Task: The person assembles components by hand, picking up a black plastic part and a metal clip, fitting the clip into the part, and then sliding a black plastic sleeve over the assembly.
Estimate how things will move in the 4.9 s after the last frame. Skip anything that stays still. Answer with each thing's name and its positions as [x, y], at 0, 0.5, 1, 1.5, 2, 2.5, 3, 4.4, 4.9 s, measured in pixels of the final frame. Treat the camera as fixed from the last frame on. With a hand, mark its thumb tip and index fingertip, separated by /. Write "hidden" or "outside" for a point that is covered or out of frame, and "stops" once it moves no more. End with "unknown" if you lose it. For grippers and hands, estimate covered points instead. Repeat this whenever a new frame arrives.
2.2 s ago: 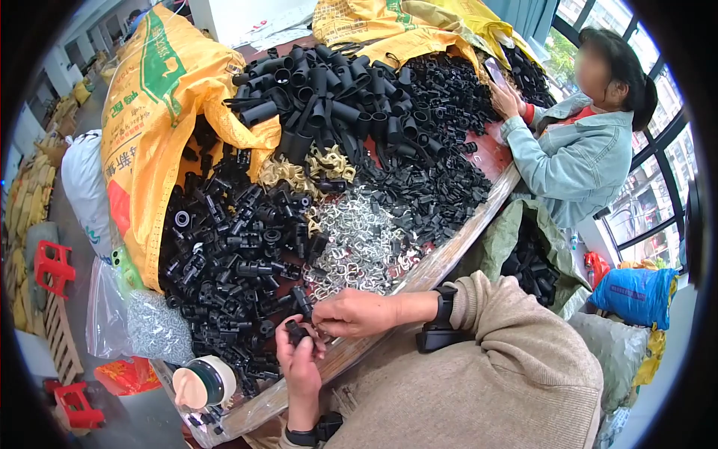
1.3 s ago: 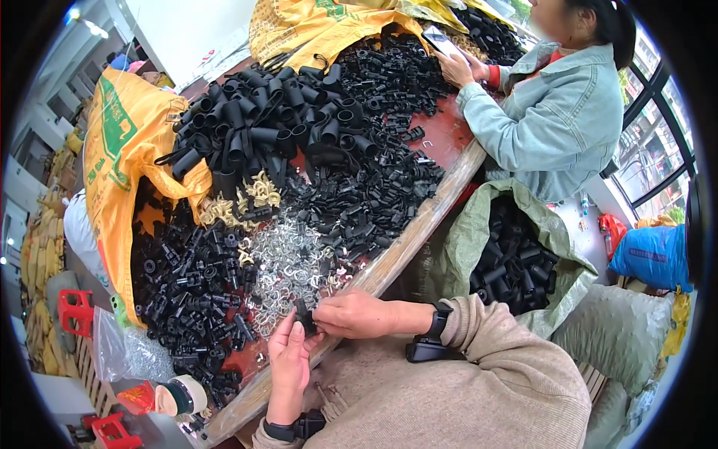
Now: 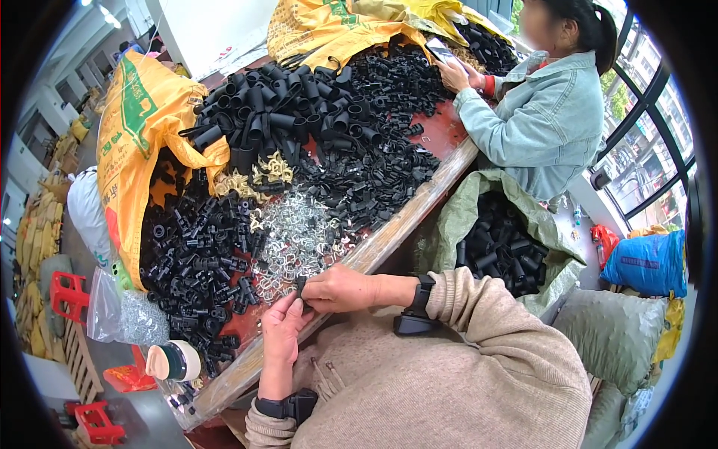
black plastic part: [301, 288] [295, 285] [295, 287] [294, 274] [291, 273] [279, 283] [271, 281] [271, 274] [282, 272]
silver metal clip: hidden hidden hidden hidden hidden hidden hidden [290, 276] [290, 262]
left hand: [298, 301]/[299, 289] [294, 298]/[295, 288] [301, 292]/[301, 281] [294, 283]/[297, 274] [282, 281]/[294, 272] [266, 290]/[275, 280] [265, 290]/[270, 280] [263, 284]/[276, 271] [277, 283]/[286, 271]
right hand: [314, 305]/[317, 298] [308, 299]/[310, 293] [308, 287]/[310, 283] [302, 279]/[302, 275] [322, 252]/[319, 247] [289, 273]/[288, 265] [288, 268]/[285, 258] [292, 272]/[292, 274] [290, 257]/[298, 264]

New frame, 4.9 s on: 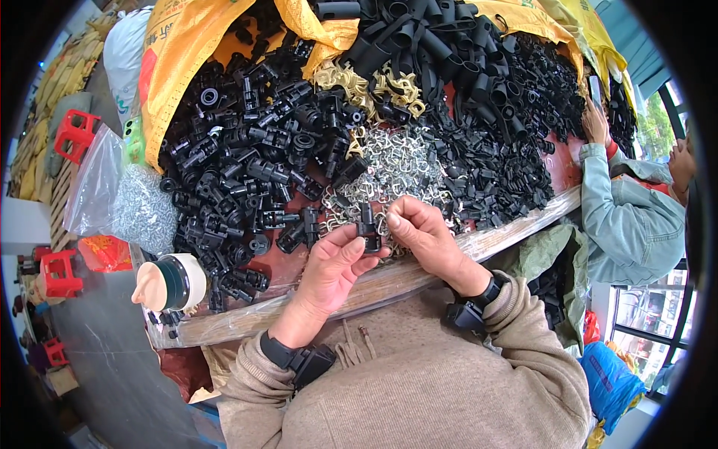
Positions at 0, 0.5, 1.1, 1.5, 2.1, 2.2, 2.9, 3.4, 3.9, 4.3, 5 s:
black plastic part: [368, 228] [375, 229] [370, 230] [363, 232] [346, 228] [352, 224] [360, 223] [365, 222] [359, 225] [363, 225] [368, 223]
beige plastic clip: hidden hidden hidden hidden hidden [378, 218] [388, 221] [366, 236] [360, 237] [364, 236] [370, 231]
small black plastic tab: hidden hidden hidden hidden hidden hidden hidden hidden hidden [435, 182] [383, 235]
left hand: [358, 240]/[371, 227] [362, 241]/[375, 230] [362, 245]/[372, 231] [354, 250]/[365, 236] [338, 240]/[344, 227] [345, 236]/[353, 222] [354, 239]/[361, 225] [356, 241]/[364, 227] [354, 236]/[363, 227] [355, 234]/[364, 225] [359, 230]/[369, 223]
right hand: [389, 216]/[392, 226] [383, 235]/[394, 234] [382, 249]/[390, 243] [424, 126]/[427, 120] [396, 177]/[387, 174] [382, 212]/[371, 212] [394, 227]/[391, 223] [374, 228]/[373, 227] [450, 162]/[454, 153] [439, 177]/[437, 186] [387, 239]/[388, 231]

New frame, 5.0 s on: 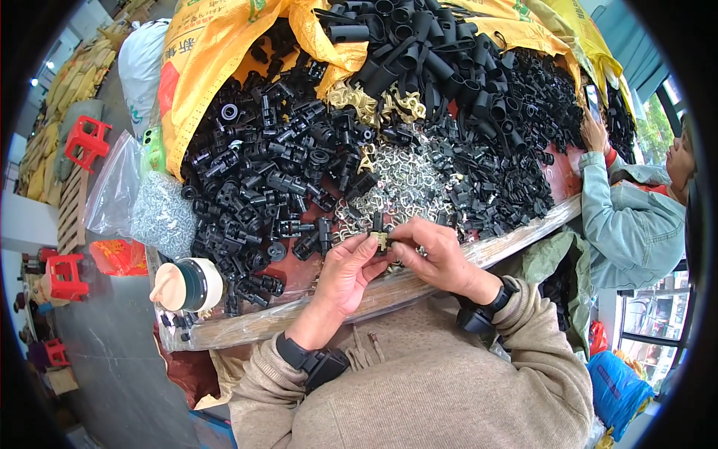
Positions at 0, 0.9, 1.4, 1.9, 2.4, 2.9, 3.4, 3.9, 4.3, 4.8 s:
black plastic part: [378, 232] [385, 243] [378, 246] [382, 216] [389, 207] [387, 225] [381, 239] [384, 242] [380, 241] [374, 237]
small black plastic tab: [392, 242] [384, 251] [377, 256] hidden hidden hidden hidden hidden hidden hidden
black plastic sleeve: hidden hidden [485, 115] [458, 146] [419, 201] [417, 226] [408, 239] [411, 243] [401, 243] [403, 245]
left hand: [370, 239]/[378, 233] [374, 247]/[388, 247] [364, 241]/[378, 241] [372, 223]/[376, 218] [373, 206]/[377, 204] [371, 222]/[377, 218] [385, 241]/[386, 233] [385, 241]/[387, 233] [386, 236]/[389, 227] [386, 247]/[374, 207]
right hand: [395, 246]/[396, 239] [388, 262]/[388, 246] [498, 124]/[493, 101] [469, 162]/[462, 131] [409, 227]/[412, 185] [417, 252]/[409, 220] [412, 252]/[401, 221] [408, 257]/[397, 223] [401, 255]/[388, 222] [399, 270]/[385, 210]

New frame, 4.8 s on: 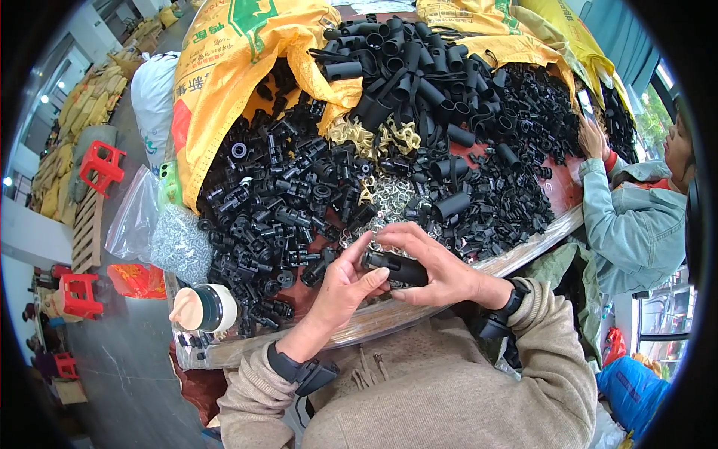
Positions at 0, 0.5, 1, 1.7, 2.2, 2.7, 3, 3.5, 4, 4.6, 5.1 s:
black plastic sleeve: [401, 269] [406, 277] [412, 283] [409, 292] [546, 274] hidden hidden hidden hidden hidden hidden
black plastic part: [330, 263] [330, 263] [330, 263] [330, 263] [330, 263] [310, 249] [298, 239] [314, 274] [336, 284] [354, 283] [375, 268]
silver metal clip: hidden hidden hidden hidden hidden hidden hidden [338, 265] [355, 276] [371, 273] hidden
left hand: [385, 272]/[374, 235] [389, 282]/[380, 242] [395, 286]/[389, 249] [400, 298]/[395, 252] [308, 293]/[306, 264] [321, 275]/[331, 260] [307, 250]/[301, 236] [301, 260]/[325, 259] [351, 288]/[344, 279] [365, 279]/[358, 274] [363, 270]/[375, 258]
right hand: [396, 292]/[381, 238] [419, 306]/[367, 244] [423, 275]/[373, 252] [425, 299]/[386, 278] [537, 293]/[537, 270] [509, 255]/[510, 246] [386, 283]/[386, 278] [359, 275]/[354, 267] [356, 280]/[359, 287] [372, 275]/[374, 282] [389, 278]/[391, 274]

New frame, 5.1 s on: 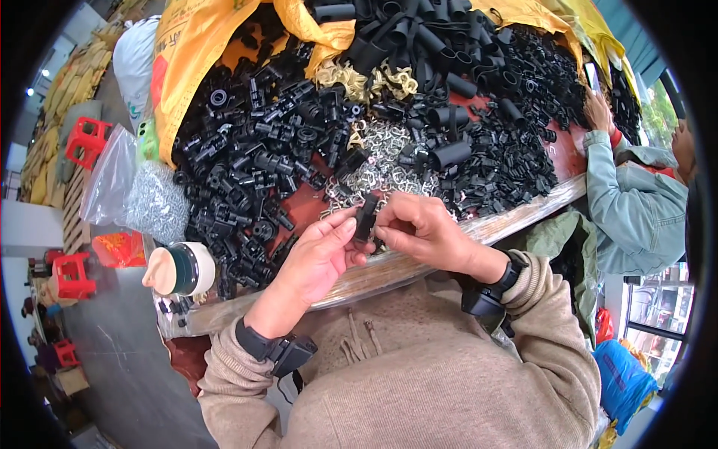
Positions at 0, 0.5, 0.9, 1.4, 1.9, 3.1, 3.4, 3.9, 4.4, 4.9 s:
black plastic part: [366, 219] [369, 222] [366, 217] [361, 215] [347, 210] [354, 203] [356, 207] [369, 213] [371, 220] [360, 223]
silver metal clip: hidden hidden hidden hidden hidden [371, 219] [384, 210] hidden hidden hidden
left hand: [351, 222]/[366, 209] [358, 234]/[372, 224] [361, 235]/[373, 224] [362, 232]/[371, 221] [338, 219]/[351, 214] [337, 212]/[358, 210] [346, 218]/[364, 211] [357, 228]/[368, 218] [364, 233]/[375, 225] [345, 231]/[360, 226]
right hand: [381, 231]/[384, 227] [377, 242]/[377, 237] [374, 238]/[379, 234] [372, 233]/[377, 231] [404, 179]/[398, 168] [379, 224]/[381, 217] [390, 217]/[395, 218] [383, 227]/[389, 223] [383, 238]/[387, 230] [382, 226]/[381, 216]

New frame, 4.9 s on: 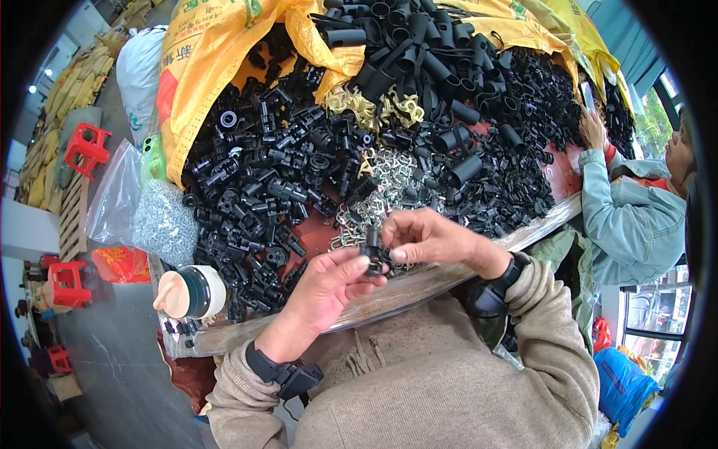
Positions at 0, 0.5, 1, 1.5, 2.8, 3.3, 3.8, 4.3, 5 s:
black plastic part: [374, 251] [340, 239] [343, 254] [350, 246] [361, 232] [379, 235] [389, 242] [350, 235] [366, 240]
beige plastic clip: hidden hidden hidden hidden [375, 236] [406, 232] [389, 253] [351, 246] [367, 250]
left hand: [357, 258]/[371, 252] [322, 237]/[344, 234] [324, 248]/[349, 248] [339, 254]/[349, 250] [358, 249]/[363, 232] [370, 249]/[377, 237] [378, 254]/[388, 245] [347, 250]/[350, 238] [366, 259]/[368, 243]
right hand: [393, 253]/[391, 243] [377, 169]/[371, 154] [377, 175]/[377, 159] [389, 179]/[388, 169] [382, 232]/[382, 235] [416, 231]/[408, 236] [401, 244]/[404, 245] [390, 263]/[382, 259] [410, 242]/[401, 245]

